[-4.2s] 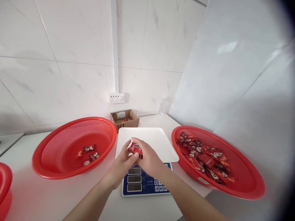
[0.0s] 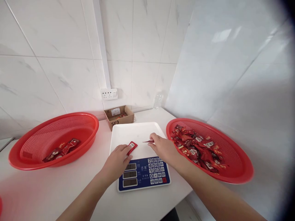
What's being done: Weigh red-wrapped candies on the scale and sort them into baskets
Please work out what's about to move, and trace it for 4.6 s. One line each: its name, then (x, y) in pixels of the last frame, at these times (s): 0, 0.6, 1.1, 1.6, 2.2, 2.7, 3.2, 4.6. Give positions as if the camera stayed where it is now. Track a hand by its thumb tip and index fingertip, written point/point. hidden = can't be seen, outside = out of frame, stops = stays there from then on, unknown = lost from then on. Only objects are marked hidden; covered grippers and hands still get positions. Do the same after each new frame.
dark red oblong candy: (148, 142) (150, 150) stops
red packet with yellow lettering: hidden hidden hidden (191, 139) (145, 147) (146, 135) (144, 141) (144, 140)
left hand: (130, 154)/(133, 149) (136, 160)/(138, 153) (135, 163)/(138, 156) (139, 163)/(141, 157) (145, 150)/(140, 140) (134, 150)/(133, 141) (144, 160)/(144, 151) (135, 172)/(137, 164)
right hand: (150, 144)/(149, 141) (191, 154)/(184, 143) (196, 151)/(185, 144) (194, 130)/(189, 127) (145, 148)/(143, 137) (146, 131)/(146, 126) (152, 151)/(148, 140) (198, 167)/(188, 154)

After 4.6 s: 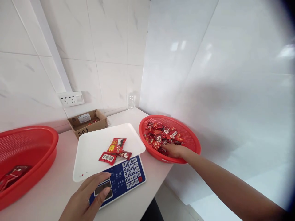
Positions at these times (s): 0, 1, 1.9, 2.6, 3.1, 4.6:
red and gold snack packet: hidden hidden hidden (116, 179) (100, 159) (104, 172)
small dark red candy packet: hidden hidden hidden (134, 188) (135, 145) hidden
right hand: (167, 157)/(159, 148) (161, 131)/(161, 136) (154, 139)/(155, 140) (117, 185)/(123, 181) (132, 147)/(130, 137) (114, 149)/(110, 143)

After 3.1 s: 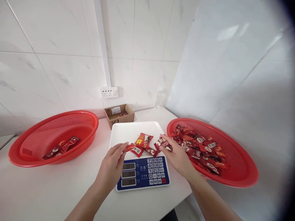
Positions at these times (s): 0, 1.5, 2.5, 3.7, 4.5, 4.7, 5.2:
red packet with yellow lettering: (144, 141) (140, 136) (140, 135) (186, 151) stops
red and gold snack packet: (130, 147) (133, 160) (141, 149) stops
small dark red candy packet: (162, 144) hidden hidden (151, 139) stops
long red candy stick: hidden hidden hidden hidden hidden (173, 130) (136, 137)
dark red candy with white print: hidden hidden hidden hidden (211, 137) (186, 132) (153, 129)
left hand: (123, 152)/(128, 143) (123, 166)/(129, 160) (118, 179)/(122, 174) unknown
right hand: (161, 145)/(159, 134) (142, 142)/(138, 136) (141, 138)/(141, 129) (202, 168)/(192, 157) (206, 144)/(204, 134) (180, 137)/(178, 129) (150, 131)/(147, 129)

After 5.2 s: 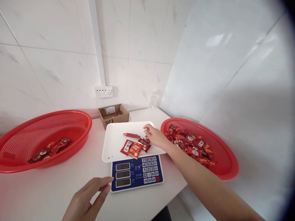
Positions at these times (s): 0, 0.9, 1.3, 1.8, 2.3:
dark red candy with white print: (147, 129) (149, 132) (144, 214) (148, 218) outside
left hand: (109, 187)/(112, 179) (110, 186)/(114, 179) (141, 218)/(145, 212) (141, 218)/outside outside
right hand: (145, 131)/(142, 129) (145, 133)/(141, 129) outside/(131, 189) outside outside

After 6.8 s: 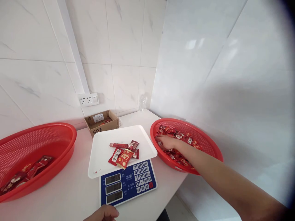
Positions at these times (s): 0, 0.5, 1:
right hand: (161, 148)/(156, 142) (168, 141)/(168, 138) (163, 142)/(158, 135)

